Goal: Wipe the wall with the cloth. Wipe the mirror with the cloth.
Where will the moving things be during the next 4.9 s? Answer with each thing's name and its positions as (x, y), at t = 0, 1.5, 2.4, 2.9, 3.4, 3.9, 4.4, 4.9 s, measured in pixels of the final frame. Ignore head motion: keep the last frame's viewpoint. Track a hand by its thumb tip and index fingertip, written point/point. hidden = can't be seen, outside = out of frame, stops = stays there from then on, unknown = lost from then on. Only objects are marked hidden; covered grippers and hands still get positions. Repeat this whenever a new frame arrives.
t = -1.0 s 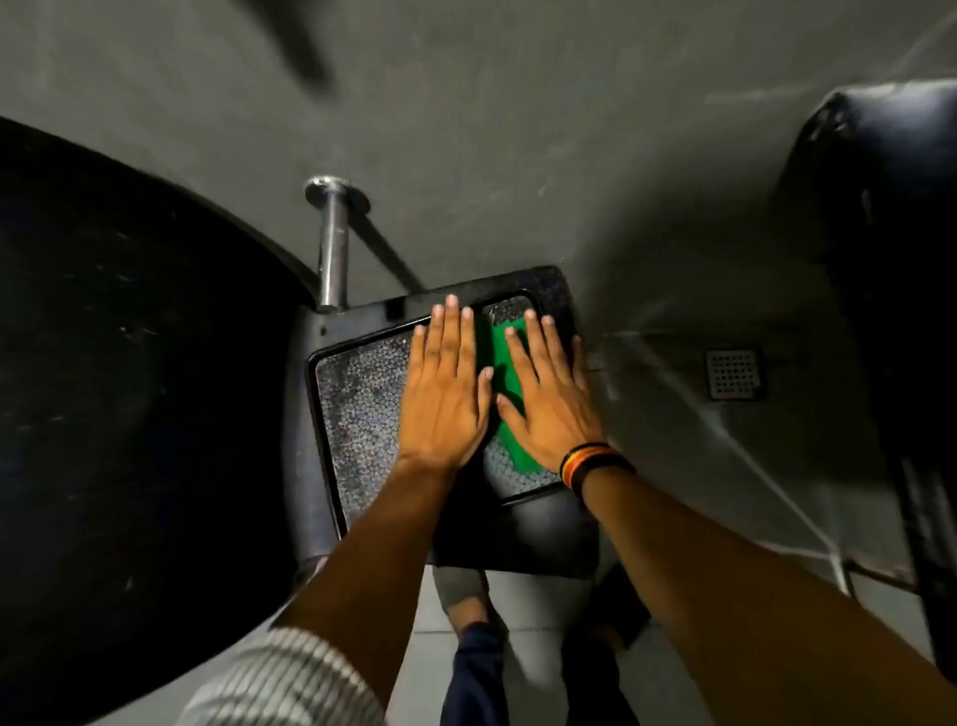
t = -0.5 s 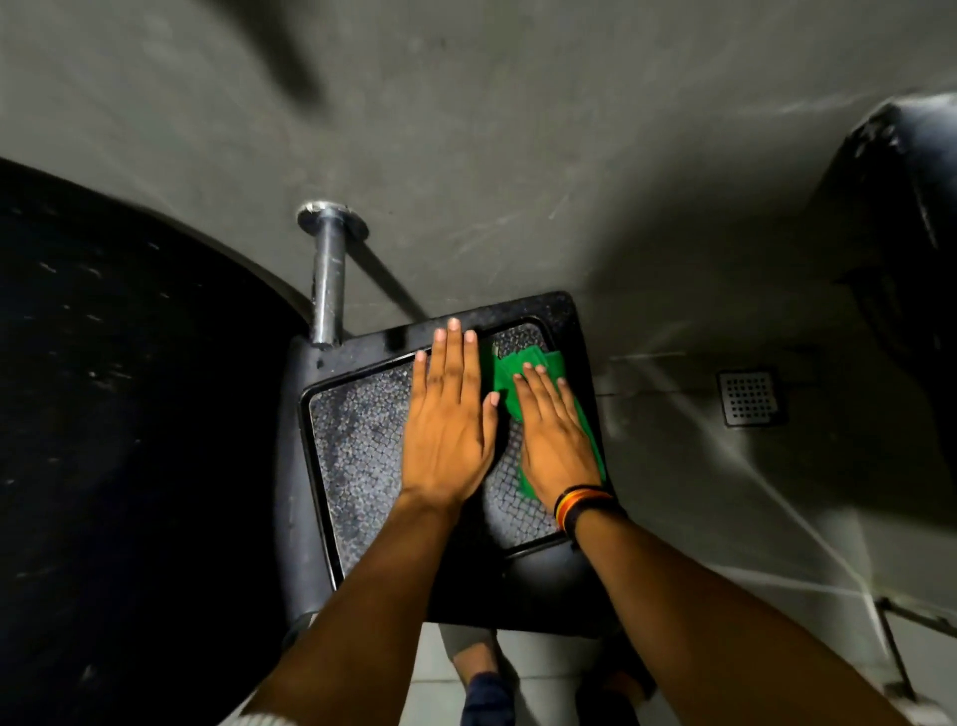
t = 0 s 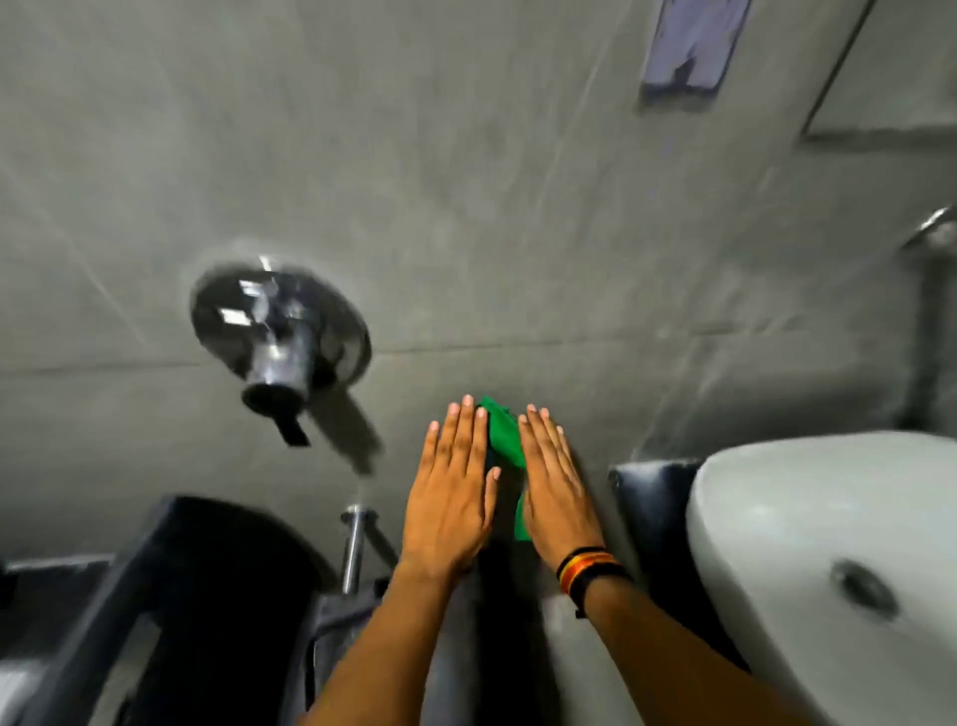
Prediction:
green cloth: (513, 457) outside hidden hidden hidden outside outside outside
right hand: (538, 477)/(526, 419) outside unknown

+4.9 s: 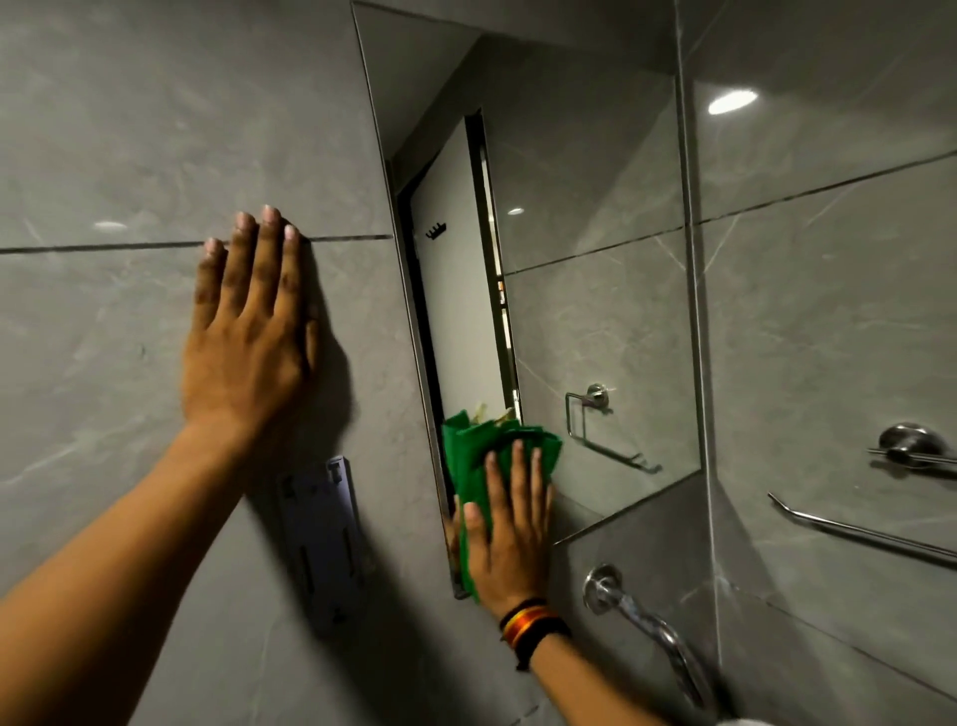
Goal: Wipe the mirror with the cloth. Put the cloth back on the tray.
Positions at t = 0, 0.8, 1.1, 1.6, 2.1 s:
green cloth: (496, 479) (267, 429) (228, 672) outside outside
left hand: (313, 303)/(280, 222) (181, 556)/(128, 462) outside/(98, 711) outside outside
right hand: (476, 499)/(494, 450) (303, 488)/(248, 390) outside/(217, 633) outside outside

